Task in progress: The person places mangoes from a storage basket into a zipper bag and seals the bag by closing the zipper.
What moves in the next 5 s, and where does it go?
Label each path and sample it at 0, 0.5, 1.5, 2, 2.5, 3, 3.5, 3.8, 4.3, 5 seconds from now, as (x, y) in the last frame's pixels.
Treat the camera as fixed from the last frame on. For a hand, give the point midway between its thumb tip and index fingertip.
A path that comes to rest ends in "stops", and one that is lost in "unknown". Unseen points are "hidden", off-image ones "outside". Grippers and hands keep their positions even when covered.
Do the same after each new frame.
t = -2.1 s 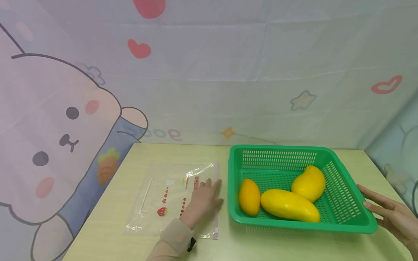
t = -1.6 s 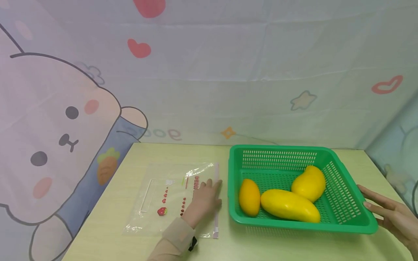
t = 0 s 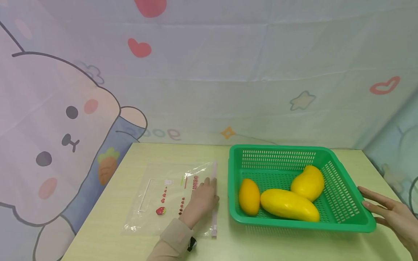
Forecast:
clear zipper bag with strawberry print: (174, 199) (174, 198) (173, 197) (173, 196) (174, 196) (176, 196) (177, 196) (178, 196) (179, 195) (182, 195)
left hand: (214, 184) (213, 182) (210, 180) (210, 178) (211, 178) (212, 176) (212, 175) (212, 174) stops
right hand: (350, 188) (352, 189) (348, 182) (337, 182) (323, 175) (308, 172) (293, 172) (284, 172) (272, 173) (252, 176)

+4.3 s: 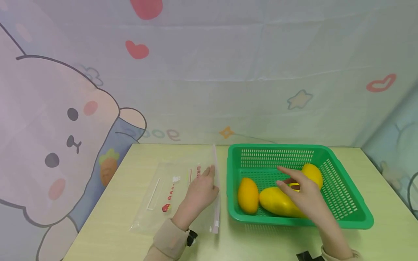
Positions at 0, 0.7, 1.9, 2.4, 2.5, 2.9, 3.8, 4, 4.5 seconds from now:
clear zipper bag with strawberry print: (179, 194) (181, 194) (186, 192) (187, 191) (186, 191) (187, 191) (194, 187) (196, 185) (199, 181)
left hand: (212, 173) (213, 172) (211, 166) (211, 165) (211, 165) (213, 168) (206, 173) (205, 170) (198, 164)
right hand: (270, 171) (251, 174) (219, 177) (215, 175) (214, 175) (214, 172) (219, 170) (222, 169) (228, 170)

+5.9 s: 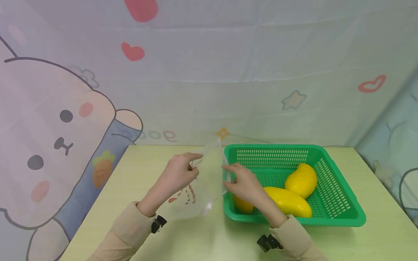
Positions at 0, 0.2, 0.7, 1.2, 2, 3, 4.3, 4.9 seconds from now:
right hand: (221, 173) (219, 172) (220, 170) (224, 164) (234, 175) (253, 187) (264, 196) (264, 197)

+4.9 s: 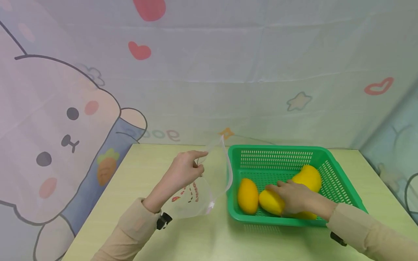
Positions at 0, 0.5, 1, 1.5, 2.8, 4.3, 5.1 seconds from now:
clear zipper bag with strawberry print: (197, 182) (198, 181) (198, 182) (198, 182) (198, 183) (204, 185) (206, 185)
long yellow mango: (288, 204) (289, 202) (286, 198) (278, 192) (261, 184) (231, 170) (225, 178)
left hand: (204, 158) (204, 157) (204, 157) (203, 158) (204, 159) (212, 159) (213, 159)
right hand: (268, 198) (269, 194) (267, 190) (263, 182) (252, 169) (225, 153) (224, 153)

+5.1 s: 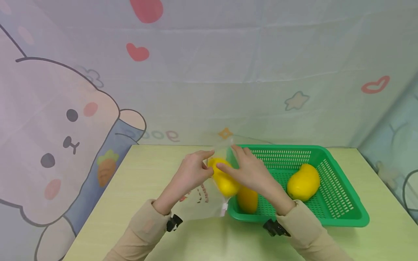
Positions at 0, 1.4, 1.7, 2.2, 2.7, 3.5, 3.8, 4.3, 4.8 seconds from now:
clear zipper bag with strawberry print: (204, 185) (196, 177) stops
long yellow mango: (223, 177) (199, 180) stops
left hand: (211, 159) (197, 148) stops
right hand: (223, 152) (245, 158) (248, 165) (247, 173) (247, 182) (243, 187) (244, 189) (244, 193) (243, 195)

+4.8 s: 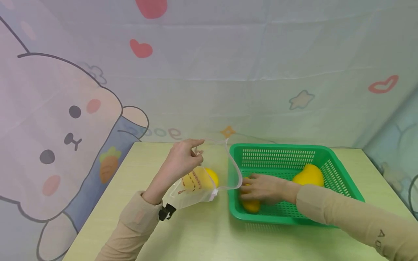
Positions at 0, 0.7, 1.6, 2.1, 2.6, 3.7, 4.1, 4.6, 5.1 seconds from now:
small orange-yellow mango: (250, 196) (251, 195) (254, 193) (257, 191) (259, 189) (263, 183) (262, 181) (260, 176) (251, 172)
right hand: (245, 195) (245, 196) (251, 196) (253, 192) (253, 188) (259, 181) (260, 178) (256, 173) (249, 171)

